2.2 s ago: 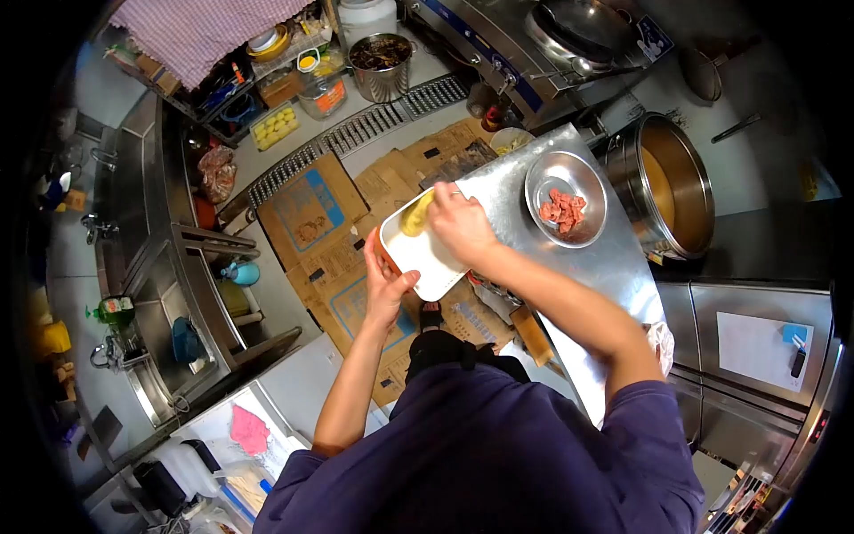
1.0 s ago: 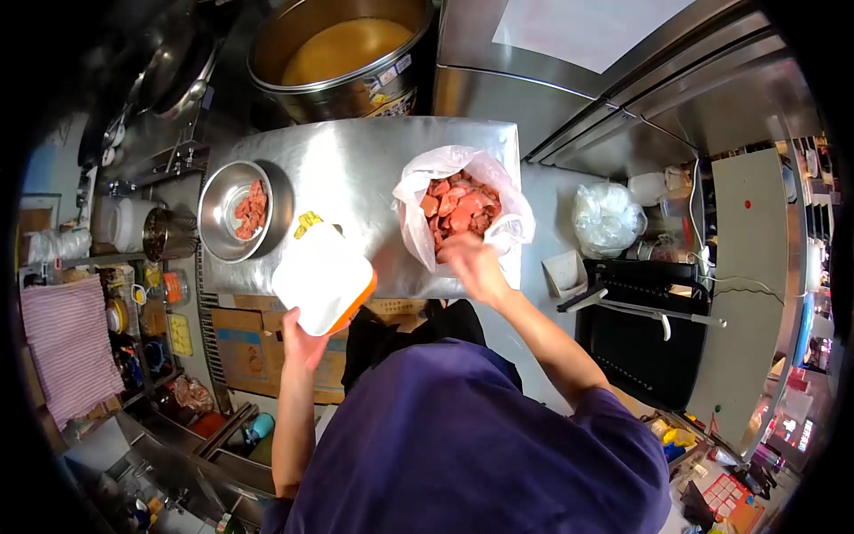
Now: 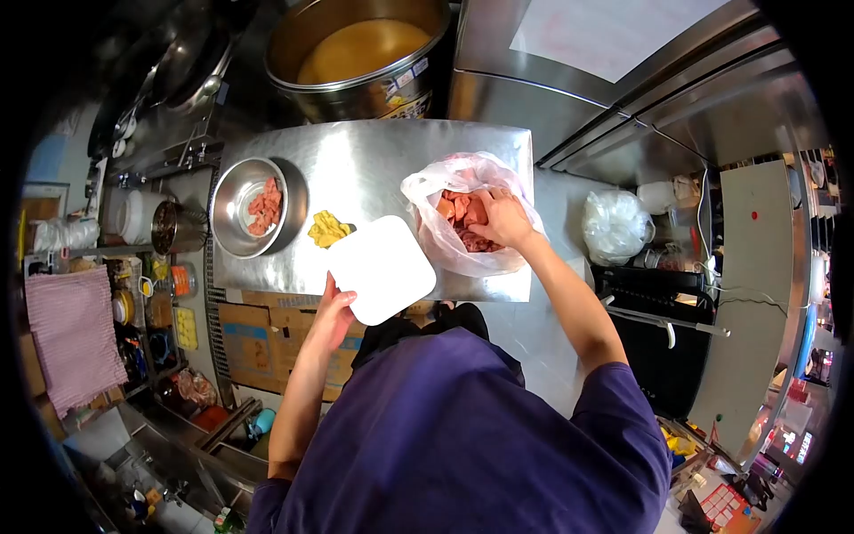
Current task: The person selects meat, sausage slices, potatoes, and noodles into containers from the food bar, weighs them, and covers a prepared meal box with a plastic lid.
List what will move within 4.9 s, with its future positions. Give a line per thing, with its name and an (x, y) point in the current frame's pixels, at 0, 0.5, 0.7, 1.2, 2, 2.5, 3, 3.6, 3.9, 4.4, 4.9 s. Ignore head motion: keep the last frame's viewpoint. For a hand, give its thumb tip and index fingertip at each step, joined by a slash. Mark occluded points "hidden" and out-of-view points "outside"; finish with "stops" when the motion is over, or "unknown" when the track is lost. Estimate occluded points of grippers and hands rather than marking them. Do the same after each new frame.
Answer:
orange square container with white inside: (382, 270) (394, 269) (401, 269) (401, 268) (387, 277) (374, 255) (379, 239) stops
left hand: (352, 294)/(341, 262) (365, 292)/(353, 259) (373, 289)/(361, 258) (372, 289)/(359, 258) (358, 306)/(358, 276) (353, 276)/(350, 250) (416, 185)/(404, 171) (414, 187)/(416, 183) (405, 189)/(406, 184) (414, 193)/(409, 193) (407, 200)/(405, 197)
right hand: (478, 227)/(476, 195) (491, 221)/(481, 197) (487, 223)/(474, 200) (478, 225)/(478, 198) (490, 194)/(483, 179) (441, 208)/(459, 185) (436, 210)/(449, 182) (443, 210)/(468, 188) (451, 215)/(487, 193) (440, 210)/(467, 191) (441, 225)/(446, 189)

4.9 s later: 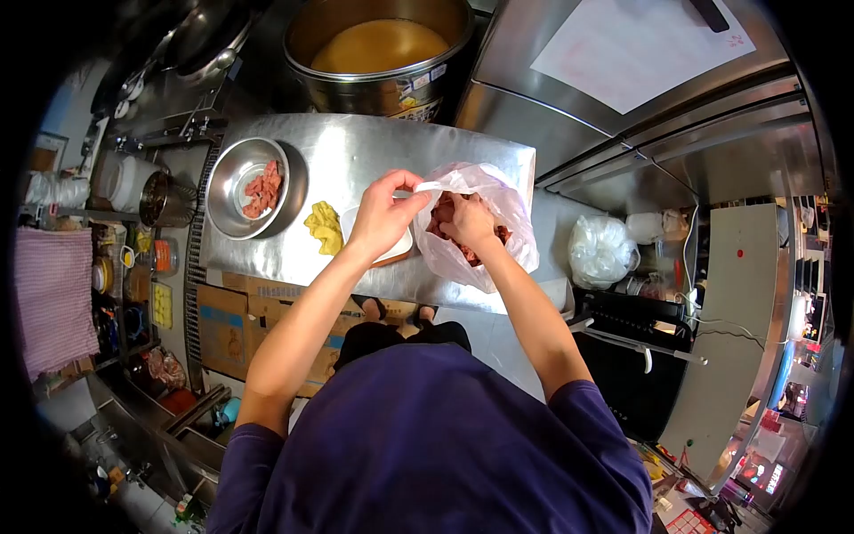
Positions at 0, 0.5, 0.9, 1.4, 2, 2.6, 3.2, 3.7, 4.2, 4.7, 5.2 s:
left hand: (426, 198)/(423, 196) (419, 184)/(416, 184) (421, 161)/(420, 165) (420, 168)/(415, 169) (469, 170)/(464, 173) (493, 187)/(487, 191) (451, 161)/(449, 165) (467, 164)/(463, 165) (444, 165)/(440, 171) (444, 170)/(443, 175) (418, 184)/(415, 158)
right hand: (445, 229)/(454, 194) (466, 219)/(473, 197) (493, 212)/(501, 197) (361, 236)/(363, 220) (468, 204)/(468, 188) (465, 206)/(448, 180) (473, 216)/(481, 188) (369, 250)/(365, 218) (459, 237)/(467, 242) (424, 209)/(434, 184) (461, 224)/(477, 200)

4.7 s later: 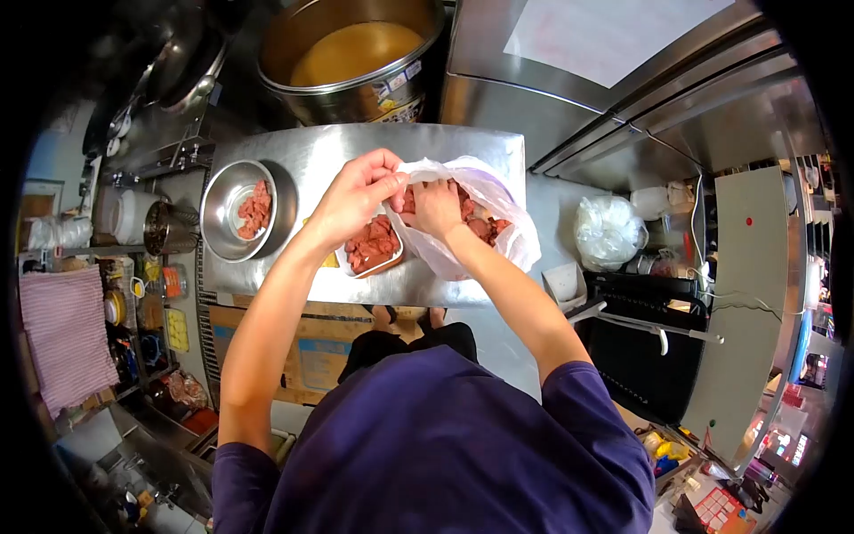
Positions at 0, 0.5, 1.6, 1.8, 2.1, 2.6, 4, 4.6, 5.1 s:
stainless steel bowl: (240, 211) (240, 211) (239, 200) (299, 198) (326, 202) (335, 225) (251, 220) stops
translucent plastic bag of raw meat: (464, 218) (458, 213) (468, 221) (468, 221) (468, 221) (468, 221) (469, 221) (475, 213) (478, 230)
small heap of raw meat slices: (254, 211) (254, 211) (246, 208) (301, 215) (338, 220) hidden hidden hidden hidden
left hand: (404, 176)/(404, 181) (383, 194)/(380, 167) (231, 260)/(233, 251) (271, 262)/(256, 233) (293, 259)/(268, 224) (298, 264)/(268, 239) (390, 212)/(369, 188) (498, 142)/(494, 154) (492, 193)/(518, 185)
right hand: (406, 213)/(413, 187) (432, 229)/(448, 202) (294, 242)/(303, 215) (279, 226)/(300, 179) (324, 238)/(333, 198) (328, 250)/(340, 219) (535, 254)/(536, 255) (528, 278)/(529, 263) (531, 274)/(528, 276)

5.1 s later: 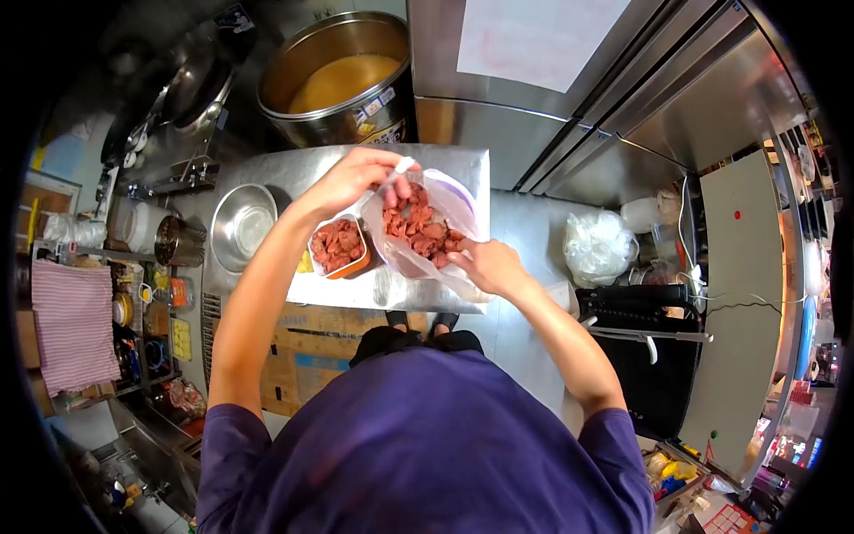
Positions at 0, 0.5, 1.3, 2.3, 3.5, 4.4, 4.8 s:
translucent plastic bag of raw meat: (422, 227) (423, 222) (413, 223) (412, 223) (416, 238) (420, 231) (455, 247)
light purple plastic basin: (432, 218) (432, 218) (432, 218) (432, 218) (435, 217) (447, 218) (485, 235)
stainless steel refrigerator door: (674, 107) (674, 107) (674, 107) (674, 107) (697, 83) (775, 175) (776, 171)
left hand: (386, 174)/(415, 168) (419, 178)/(438, 173) (378, 176)/(386, 159) (396, 191)/(411, 174) (397, 259)/(398, 247) (445, 258)/(430, 251) (458, 269)/(451, 258)
right hand: (456, 257)/(458, 262) (473, 225)/(473, 222) (463, 220)/(472, 196) (430, 195)/(422, 163) (630, 125)/(642, 119) (663, 201)/(669, 195) (536, 198)/(527, 201)

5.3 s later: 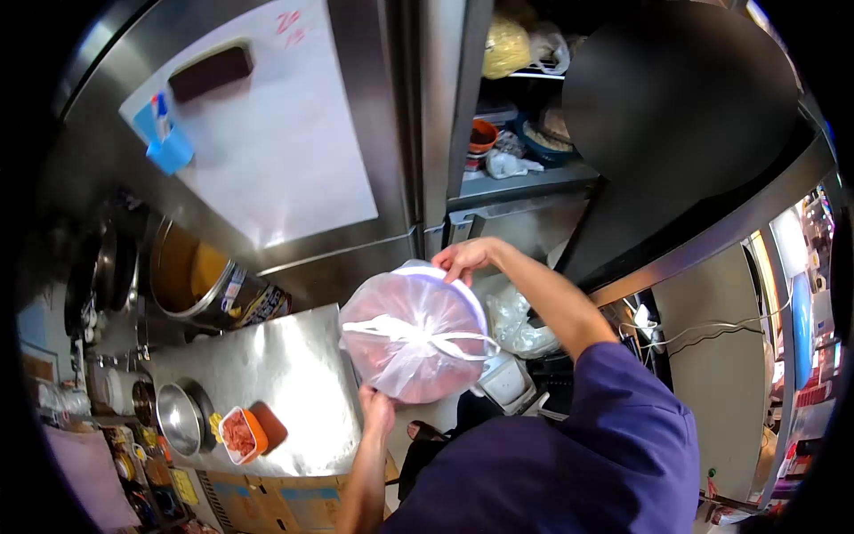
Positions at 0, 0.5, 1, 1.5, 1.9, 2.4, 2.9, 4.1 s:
orange square container with white inside: (242, 435) (242, 435) (242, 435) (242, 435) (242, 435) (247, 437) (489, 508) outside
translucent plastic bag of raw meat: (414, 336) (551, 177) (502, 112) hidden hidden hidden hidden hidden
light purple plastic basin: (420, 331) (547, 193) (500, 119) hidden hidden hidden hidden hidden
left hand: (390, 380)/(385, 369) (503, 181)/(504, 177) (463, 85)/(463, 86) (473, 243)/(476, 234) (273, 480)/(281, 477) (241, 456)/(246, 450) (469, 529)/(476, 518) outside
right hand: (445, 285)/(438, 281) (594, 164)/(590, 163) (531, 87)/(530, 87) (548, 108)/(546, 112) (497, 226)/(497, 230) (483, 480)/(485, 472) outside outside

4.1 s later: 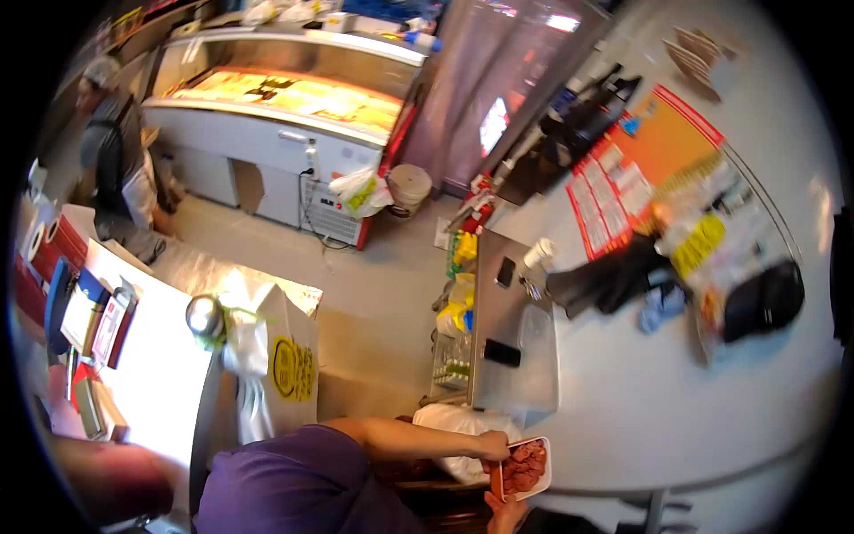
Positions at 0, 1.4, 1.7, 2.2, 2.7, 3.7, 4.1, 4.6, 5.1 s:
orange square container with white inside: (522, 469) (287, 92) (265, 84) (260, 101) (262, 100) (261, 86) stops
clear plastic lid: hidden hidden hidden (286, 101) (286, 101) (272, 89) (265, 95) (268, 105) (263, 85)
left hand: (506, 457)/(502, 459) (253, 191)/(250, 198) (207, 149)/(204, 153) (194, 133)/(190, 138) (217, 90)/(219, 91) (254, 91)/(256, 91) (259, 95)/(258, 102) stops
right hand: (507, 487)/(513, 480) (298, 90)/(294, 94) (272, 85)/(269, 89) (262, 101)/(262, 103) (266, 103)/(263, 105) (267, 85)/(267, 83) (280, 80)/(279, 79) (277, 91)/(275, 91) (277, 75)/(274, 73)

